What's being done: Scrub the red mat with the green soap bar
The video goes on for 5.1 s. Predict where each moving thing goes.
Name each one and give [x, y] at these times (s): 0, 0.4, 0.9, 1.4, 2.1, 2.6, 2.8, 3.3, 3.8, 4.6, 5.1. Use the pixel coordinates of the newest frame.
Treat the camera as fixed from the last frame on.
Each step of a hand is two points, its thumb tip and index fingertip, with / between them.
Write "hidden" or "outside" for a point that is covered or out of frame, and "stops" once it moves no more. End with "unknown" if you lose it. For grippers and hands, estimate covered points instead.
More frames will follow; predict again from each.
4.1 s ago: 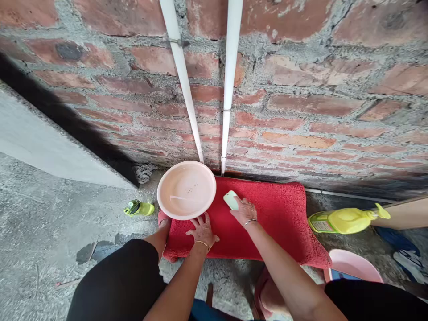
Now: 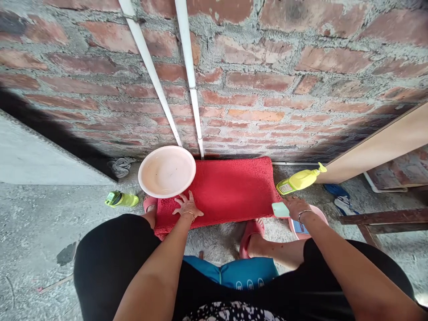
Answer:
pale green soap bar: [281, 210] [215, 184] [247, 181] [242, 174] [236, 164] [242, 171] [206, 188] [233, 176] [274, 191] [223, 189] [262, 194]
right hand: [285, 209]/[278, 200] [217, 192]/[220, 180] [246, 189]/[251, 178] unknown

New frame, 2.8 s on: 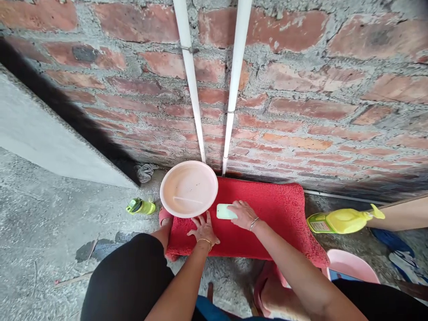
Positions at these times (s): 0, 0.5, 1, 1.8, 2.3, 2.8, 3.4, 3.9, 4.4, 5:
pale green soap bar: [226, 211] [258, 201] [309, 230] [246, 216] [293, 231] [234, 231] [284, 232] [232, 234] [256, 232] [285, 228]
right hand: [233, 219]/[229, 208] [258, 212]/[261, 201] [301, 230]/[311, 234] [247, 228]/[251, 217] [283, 234]/[294, 234] [235, 245]/[238, 231] [274, 235]/[285, 233] [235, 247]/[236, 234] unknown

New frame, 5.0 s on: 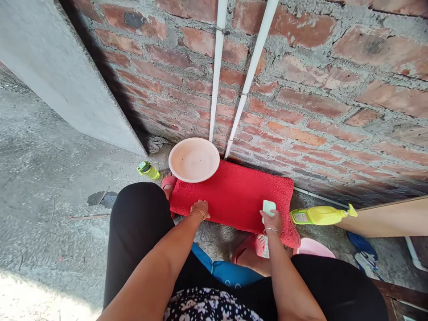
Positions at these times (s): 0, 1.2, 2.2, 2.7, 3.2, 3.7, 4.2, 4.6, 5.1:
pale green soap bar: [269, 209] [249, 203] [222, 199] [282, 204] [263, 183] [239, 180] [258, 186] [229, 178] [279, 191]
right hand: [261, 210]/[269, 211] [244, 210]/[251, 206] [224, 207]/[225, 199] [272, 201]/[279, 205] [259, 189]/[265, 185] [237, 188]/[242, 182] [253, 191]/[259, 187] [227, 185]/[232, 180] [270, 192]/[279, 192]

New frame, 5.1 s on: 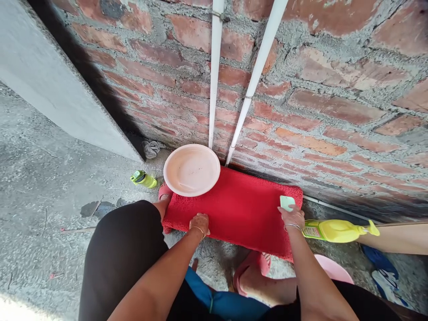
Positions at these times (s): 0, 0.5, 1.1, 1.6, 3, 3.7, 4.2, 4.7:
pale green soap bar: [287, 204] [226, 176] [271, 193] [237, 188] [277, 211] [275, 204] [259, 195] [300, 213]
right hand: [277, 205]/[287, 205] [226, 184]/[230, 178] [264, 199]/[273, 196] [235, 196]/[239, 190] [267, 212]/[276, 211] [269, 210]/[276, 207] [255, 203]/[261, 198] [291, 215]/[301, 217]

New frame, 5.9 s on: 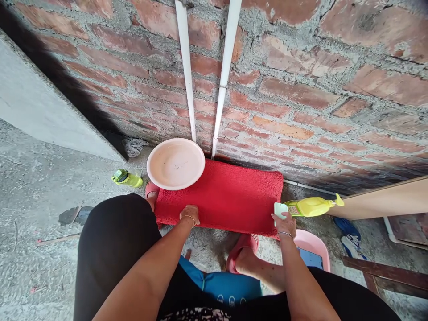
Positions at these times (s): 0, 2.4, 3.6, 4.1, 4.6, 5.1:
pale green soap bar: [281, 210] [263, 219] [192, 209] [207, 195] [201, 215] [262, 226]
left hand: [197, 225]/[195, 214] [174, 208]/[175, 196] [158, 196]/[159, 182] [164, 199]/[165, 185] [178, 200]/[180, 187] [184, 199]/[186, 187]
right hand: [273, 213]/[282, 214] [257, 224]/[266, 222] [192, 219]/[198, 207] [206, 204]/[213, 194] [202, 226]/[208, 211] [252, 231]/[267, 224]

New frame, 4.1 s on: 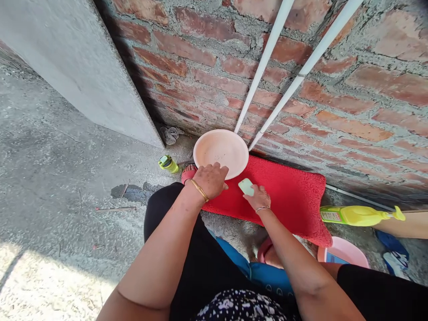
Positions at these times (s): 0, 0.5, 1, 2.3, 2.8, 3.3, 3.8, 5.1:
pale green soap bar: [246, 187] [240, 206] [304, 226] hidden [300, 217] [291, 211] [300, 215] [296, 213]
left hand: [226, 186]/[224, 173] [237, 189]/[236, 177] [244, 189]/[241, 177] [245, 190]/[242, 180] [247, 191]/[244, 182] [245, 192]/[243, 182] [247, 192]/[245, 182] [248, 196]/[247, 186]
right hand: [245, 196]/[252, 188] [242, 216]/[247, 203] [292, 229]/[308, 225] unknown

